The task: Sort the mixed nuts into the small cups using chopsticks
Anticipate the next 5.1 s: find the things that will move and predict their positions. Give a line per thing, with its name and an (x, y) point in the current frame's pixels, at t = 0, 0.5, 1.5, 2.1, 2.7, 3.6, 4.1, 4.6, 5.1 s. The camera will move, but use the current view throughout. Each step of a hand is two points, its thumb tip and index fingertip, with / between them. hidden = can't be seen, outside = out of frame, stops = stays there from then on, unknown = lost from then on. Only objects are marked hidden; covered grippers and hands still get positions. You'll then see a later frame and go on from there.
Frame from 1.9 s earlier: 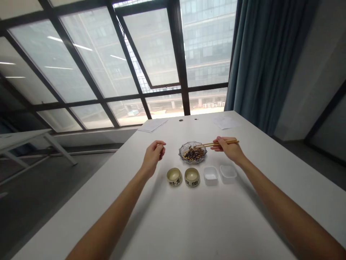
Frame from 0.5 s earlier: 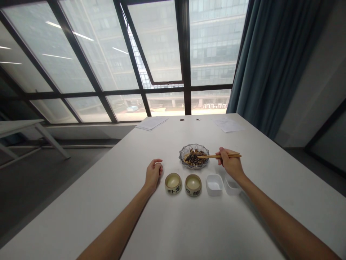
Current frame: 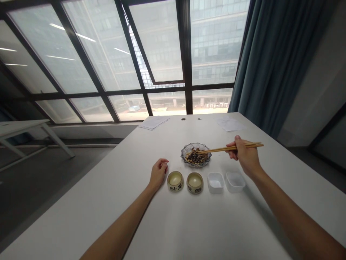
pair of wooden chopsticks: (231, 148) (224, 162) (232, 145) (225, 152) (227, 153) (249, 142) (246, 145) (256, 137) (257, 136)
small dark nut: (199, 152) (195, 177) hidden hidden hidden (195, 185) stops
small reddish-brown nut: hidden hidden hidden hidden hidden (206, 141) (198, 145) (198, 136) (205, 145)
right hand: (235, 136)/(227, 147) (219, 148)/(217, 162) (233, 135)/(227, 143) (223, 143)/(221, 152) (228, 141)/(223, 153) (262, 126)/(245, 140) (260, 128)/(242, 143) (270, 118)/(250, 135) (263, 115)/(249, 134)

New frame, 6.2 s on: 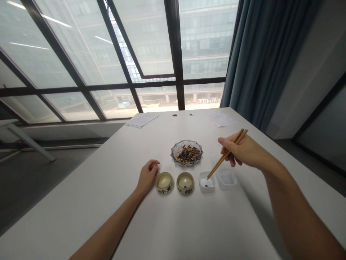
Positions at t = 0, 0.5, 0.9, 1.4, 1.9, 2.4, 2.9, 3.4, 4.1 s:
pair of wooden chopsticks: (228, 154) (225, 141) (219, 142) (214, 144) (206, 149) (216, 141) (215, 144) (215, 144) (227, 138)
left hand: (158, 165)/(159, 165) (168, 162)/(168, 162) (221, 246)/(230, 236) (185, 166)/(190, 166) (180, 154)/(181, 151) (155, 143)/(154, 150) (170, 156)/(169, 162) (184, 184)/(184, 190) (204, 212)/(207, 219)
right hand: (215, 140)/(223, 155) (220, 127)/(216, 140) (211, 133)/(211, 142) (207, 137)/(207, 145) (202, 141)/(200, 150) (213, 132)/(212, 140) (210, 134)/(211, 143) (209, 134)/(210, 143) (226, 121)/(223, 136)

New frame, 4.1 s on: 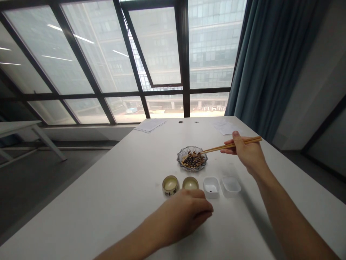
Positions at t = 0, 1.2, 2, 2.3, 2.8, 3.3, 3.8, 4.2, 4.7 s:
pair of wooden chopsticks: (231, 145) (248, 150) (242, 156) (236, 159) (236, 146) (218, 152) (213, 154) (216, 152) (233, 149)
small dark brown nut: hidden (208, 165) (211, 178) (211, 182) (207, 189) stops
left hand: (209, 214)/(212, 221) (233, 257)/(237, 249) unknown
right hand: (230, 129)/(228, 143) (241, 131)/(239, 149) (231, 142)/(232, 158) (225, 146)/(228, 162) (227, 135)/(225, 146) (212, 143)/(213, 152) (209, 147)/(209, 155) (212, 143)/(212, 151) (224, 136)/(222, 147)

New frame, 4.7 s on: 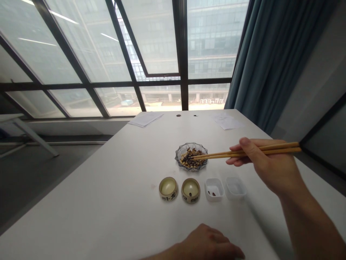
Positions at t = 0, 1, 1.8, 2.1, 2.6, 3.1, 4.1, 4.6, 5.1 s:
pair of wooden chopsticks: (247, 152) (220, 168) (228, 148) (221, 152) (220, 151) (228, 147) (245, 162) (239, 166) (236, 166)
dark oval nut: (192, 157) (191, 185) (186, 187) stops
elongated brown nut: hidden hidden hidden hidden hidden (205, 153) (213, 179) (216, 185) (213, 184)
left hand: outside outside outside outside outside outside outside/(244, 252) (229, 258)/(240, 248) (229, 258)/(240, 249)
right hand: (236, 136)/(231, 147) (209, 157)/(210, 168) (221, 138)/(221, 147) (216, 141)/(217, 150) (213, 142)/(215, 151) (223, 134)/(223, 146) (229, 146)/(233, 161) (222, 153)/(230, 168) (218, 155)/(228, 170)

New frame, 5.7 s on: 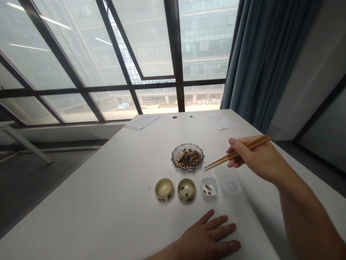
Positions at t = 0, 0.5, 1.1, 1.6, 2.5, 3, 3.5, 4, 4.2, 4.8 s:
pair of wooden chopsticks: (238, 153) (210, 154) (193, 164) (192, 164) (193, 164) (196, 160) (189, 190) (186, 188) (192, 175) (216, 147)
pale tan nut: hidden hidden hidden hidden hidden (176, 158) (161, 182) (163, 189) stops
right hand: (224, 139)/(227, 153) (204, 146)/(204, 157) (188, 163)/(191, 170) (187, 162)/(191, 172) (188, 160)/(193, 171) (193, 156)/(195, 167) (177, 191)/(182, 199) (176, 189)/(181, 199) (185, 174)/(187, 185) (210, 140)/(210, 148)

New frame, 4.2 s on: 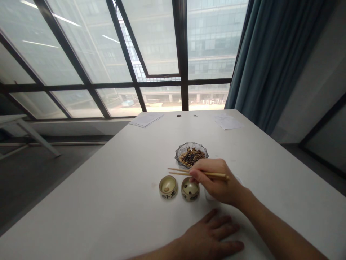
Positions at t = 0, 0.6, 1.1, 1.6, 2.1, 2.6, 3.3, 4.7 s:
pair of wooden chopsticks: (198, 173) (222, 146) (216, 152) (214, 153) (215, 150) (212, 153) stops
left hand: (229, 254)/(240, 245) (227, 256)/(239, 246) (227, 256)/(239, 246) (228, 255)/(239, 246) (228, 255)/(239, 246) (229, 257)/(240, 247) outside/(240, 247) outside/(241, 246)
right hand: (191, 171)/(192, 182) (216, 139)/(215, 147) (209, 145)/(210, 154) (206, 147)/(208, 155) (209, 144)/(210, 152) (206, 147)/(208, 154) stops

